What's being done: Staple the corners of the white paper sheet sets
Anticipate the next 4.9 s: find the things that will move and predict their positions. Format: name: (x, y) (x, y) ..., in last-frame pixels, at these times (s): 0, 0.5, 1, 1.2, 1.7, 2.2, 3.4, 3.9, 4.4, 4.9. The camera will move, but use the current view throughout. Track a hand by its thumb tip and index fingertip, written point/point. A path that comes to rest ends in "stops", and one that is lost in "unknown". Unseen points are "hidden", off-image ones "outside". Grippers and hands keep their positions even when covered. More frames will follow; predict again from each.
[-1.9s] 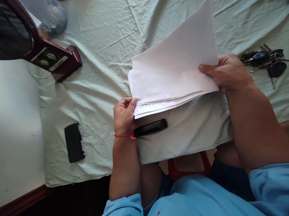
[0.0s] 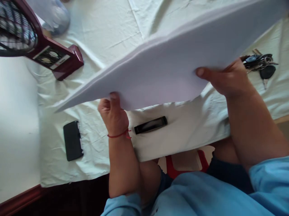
stack of white paper sheets: (165, 67) (167, 65) (161, 54) (163, 55) (174, 61) (191, 68) (199, 66) (197, 65) (194, 64) (178, 44)
black stapler: (151, 125) (151, 125) (151, 125) (151, 125) (151, 125) (151, 125) (146, 118) (147, 120) (148, 120) (150, 124)
left hand: (114, 90)/(118, 96) (136, 96)/(126, 95) (129, 88)/(129, 96) (124, 88)/(132, 92) (147, 97)/(140, 106) (151, 110)/(144, 98) (156, 118)/(154, 111) (155, 114)/(156, 110) (156, 114)/(158, 114) (115, 84)/(120, 93)
right hand: (194, 72)/(198, 58) (189, 81)/(194, 64) (191, 73)/(194, 65) (195, 68)/(197, 63) (193, 73)/(198, 66) (206, 76)/(211, 76) (217, 75)/(222, 72) (214, 75)/(219, 73) (213, 72)/(220, 69) (200, 61)/(206, 54)

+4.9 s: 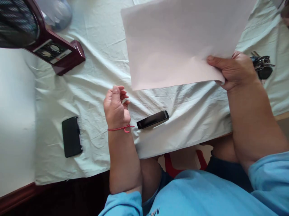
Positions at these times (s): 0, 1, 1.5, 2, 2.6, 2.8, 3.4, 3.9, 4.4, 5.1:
stack of white paper sheets: (182, 43) (178, 56) (179, 54) (176, 56) (176, 53) (171, 49) (175, 65) (166, 57) (171, 64) (175, 60)
left hand: (119, 79)/(123, 89) (138, 85)/(132, 97) (129, 82)/(130, 94) (132, 84)/(130, 95) (128, 83)/(129, 95) (125, 82)/(127, 92) (124, 86)/(120, 89) (114, 84)/(116, 84) (138, 86)/(130, 86) (141, 87)/(137, 87)
right hand: (202, 60)/(209, 54) (198, 62)/(203, 59) (201, 64)/(204, 58) (200, 67)/(201, 60) (201, 65)/(201, 59) (203, 65)/(201, 56) (201, 71)/(203, 51) (198, 72)/(203, 56) (192, 79)/(196, 62) (193, 77)/(198, 65)

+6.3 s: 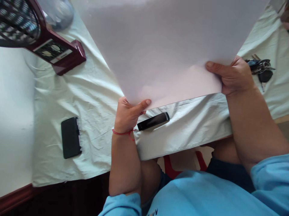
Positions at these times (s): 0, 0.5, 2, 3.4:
stack of white paper sheets: (172, 48) (177, 47) (205, 67) (205, 70)
left hand: (154, 99)/(144, 101) (155, 98)/(143, 103) (155, 104)/(151, 103) (163, 117)/(156, 118)
right hand: (204, 67)/(207, 55) (205, 71)/(208, 58) (217, 81)/(222, 73) (219, 82)/(223, 75)

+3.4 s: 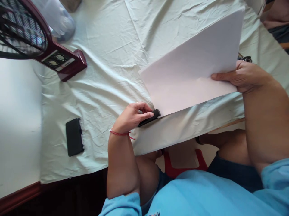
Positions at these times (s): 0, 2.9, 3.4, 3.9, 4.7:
stack of white paper sheets: (194, 69) (172, 69) (164, 64) (162, 59) (156, 63)
right hand: (207, 79)/(211, 73) (196, 77)/(203, 61) (186, 69)/(195, 58) (188, 68)/(198, 59) (194, 58)/(200, 53)

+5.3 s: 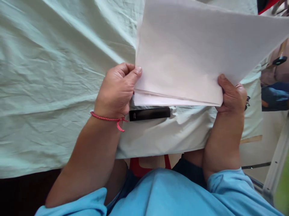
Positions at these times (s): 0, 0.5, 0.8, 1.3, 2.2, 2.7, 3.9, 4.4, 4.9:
stack of white paper sheets: (190, 55) (189, 79) (182, 86) (188, 78) (207, 51) (199, 57) (209, 58) (201, 63) (206, 67)
left hand: (142, 68)/(141, 73) (149, 80)/(146, 76) (150, 81)/(148, 78) (148, 73)/(146, 85) (146, 73)/(138, 69) (145, 67)/(136, 65) (147, 63)/(147, 79) (150, 71)/(143, 82) (154, 108)/(152, 92)
right hand: (218, 74)/(223, 71) (219, 92)/(221, 90) (215, 96)/(216, 95) (220, 95)/(218, 95) (225, 96)/(228, 92) (223, 97)/(221, 95) (225, 96)/(232, 89) (218, 94)/(219, 91) (221, 94)/(225, 93)

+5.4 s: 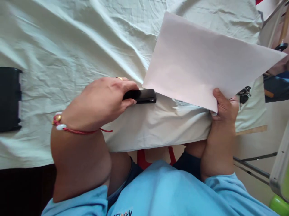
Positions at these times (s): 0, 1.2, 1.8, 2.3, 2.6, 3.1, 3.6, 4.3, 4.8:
stack of white paper sheets: (199, 65) (194, 74) (197, 63) (191, 71) (192, 67) (191, 63) (190, 61) (193, 55) (194, 42)
black stapler: (139, 97) hidden (136, 112) stops
right hand: (215, 87)/(219, 86) (212, 88)/(216, 87) (216, 89)/(225, 83) (215, 86)/(216, 87) (216, 86)/(218, 85) (216, 86)/(217, 85) (215, 86)/(216, 85) (219, 86)/(219, 85) (220, 93)/(227, 87)

